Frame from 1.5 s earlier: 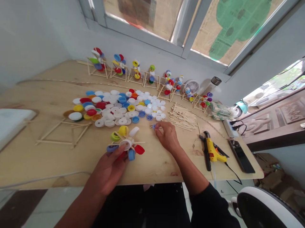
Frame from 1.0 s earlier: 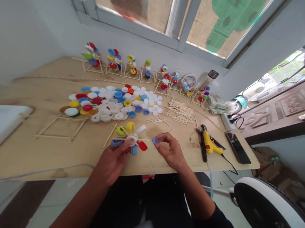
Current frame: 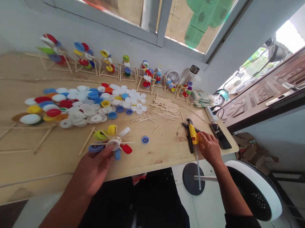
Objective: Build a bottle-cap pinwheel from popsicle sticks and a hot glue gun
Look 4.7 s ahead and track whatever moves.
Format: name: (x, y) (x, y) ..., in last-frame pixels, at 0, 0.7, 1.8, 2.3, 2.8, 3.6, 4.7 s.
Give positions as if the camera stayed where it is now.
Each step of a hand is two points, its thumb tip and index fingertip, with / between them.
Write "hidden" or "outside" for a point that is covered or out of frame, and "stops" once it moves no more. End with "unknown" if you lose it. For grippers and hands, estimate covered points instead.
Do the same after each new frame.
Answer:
multicolored bottle-cap pinwheel: (113, 144) (114, 143) (110, 145) (109, 145) stops
yellow hot glue gun: (193, 134) (182, 139) (147, 149) (147, 149) (149, 149) (199, 129) (192, 134)
left hand: (116, 144)/(110, 141) (119, 144)/(110, 141) (120, 149)/(105, 144) (118, 150)/(104, 142) (117, 152)/(102, 143) (111, 145)/(104, 141) (114, 145)/(106, 143)
right hand: (202, 142)/(197, 134) (177, 145)/(175, 145) (144, 155)/(151, 162) (145, 154)/(152, 162) (146, 154)/(153, 162) (194, 135)/(194, 129) (150, 144)/(149, 138)

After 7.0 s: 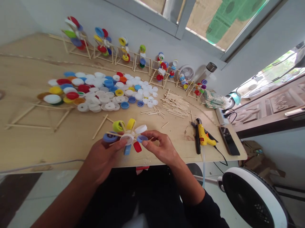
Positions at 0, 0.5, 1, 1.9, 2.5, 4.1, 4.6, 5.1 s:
multicolored bottle-cap pinwheel: (127, 138) (128, 139) (127, 139) (127, 143) (136, 154) (152, 132) (148, 131) (147, 130)
lavender-blue bottle cap: (142, 139) (143, 139) (142, 140) (139, 146) (147, 164) (157, 144) hidden hidden
left hand: (133, 140)/(127, 136) (135, 147)/(127, 136) (133, 139)/(127, 136) (133, 147)/(125, 143) (139, 161)/(135, 148) unknown
right hand: (140, 144)/(139, 136) (139, 143)/(139, 139) (145, 139)/(144, 133) (143, 144)/(145, 130) (135, 156)/(144, 129) (155, 133)/(165, 119) (148, 135)/(162, 119) (144, 136)/(158, 120)

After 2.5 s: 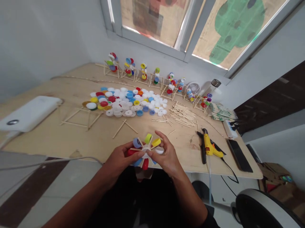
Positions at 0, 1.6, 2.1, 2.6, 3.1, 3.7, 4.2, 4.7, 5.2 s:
multicolored bottle-cap pinwheel: (146, 151) (161, 134) (157, 133) (156, 132) (153, 132) (144, 131) (143, 131) (144, 133) (145, 136)
lavender-blue bottle cap: (154, 161) (164, 145) hidden hidden hidden (139, 137) (134, 135) (133, 137) (138, 142)
right hand: (145, 153)/(154, 132) (162, 135)/(171, 125) (157, 137)/(169, 124) (153, 137)/(166, 125) (155, 139)/(165, 124) (184, 126)/(183, 125) (184, 125)/(182, 126) (165, 133)/(165, 137) (161, 134)/(161, 140)

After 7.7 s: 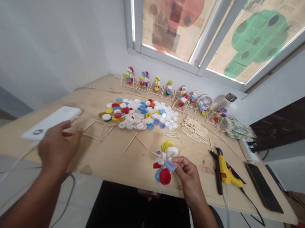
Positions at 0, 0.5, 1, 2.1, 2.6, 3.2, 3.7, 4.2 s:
multicolored bottle-cap pinwheel: (165, 162) (171, 161) (186, 161) (188, 158) (180, 157) (178, 157) (176, 158) (175, 159)
lavender-blue bottle cap: (170, 166) (176, 166) (193, 167) (190, 165) (178, 164) (177, 164) (174, 164) (174, 165)
wooden stick stand: (95, 129) (113, 136) (129, 142) (166, 159) stops
thin wooden stick: (163, 158) (169, 157) (186, 157) (184, 154) (176, 153) (175, 153) (173, 155) (173, 156)
right hand: (171, 162)/(171, 166) (178, 162)/(176, 167) (193, 164)/(191, 166) (191, 159)/(191, 160) (184, 157)/(181, 159) (184, 158)/(181, 159) (182, 158)/(179, 159) (181, 158)/(178, 160)

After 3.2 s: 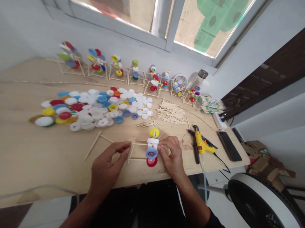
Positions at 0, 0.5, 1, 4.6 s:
multicolored bottle-cap pinwheel: (152, 146) (150, 148) (149, 149) (110, 144)
lavender-blue bottle cap: (152, 153) (148, 155) (148, 155) (102, 135)
left hand: (129, 148)/(130, 145) (129, 149)/(129, 145) (130, 149)/(130, 144) (105, 146)/(106, 146)
right hand: (159, 145)/(156, 148) (156, 146)/(153, 148) (155, 147)/(153, 149) (167, 103)/(166, 104)

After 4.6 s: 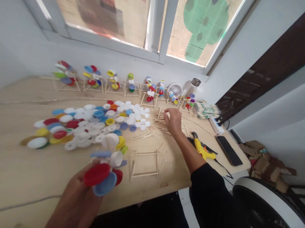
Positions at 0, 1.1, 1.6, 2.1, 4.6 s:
multicolored bottle-cap pinwheel: (110, 162) hidden (108, 175) (110, 179) (110, 165)
lavender-blue bottle cap: (101, 154) hidden (107, 169) (108, 174) (104, 161)
thicker wooden stick: (164, 113) (144, 162) (138, 171) (139, 174) hidden
right hand: (165, 113)/(163, 114) (158, 157)/(160, 156) (155, 174)/(145, 175) (152, 174)/(148, 177) (175, 120)/(174, 122)

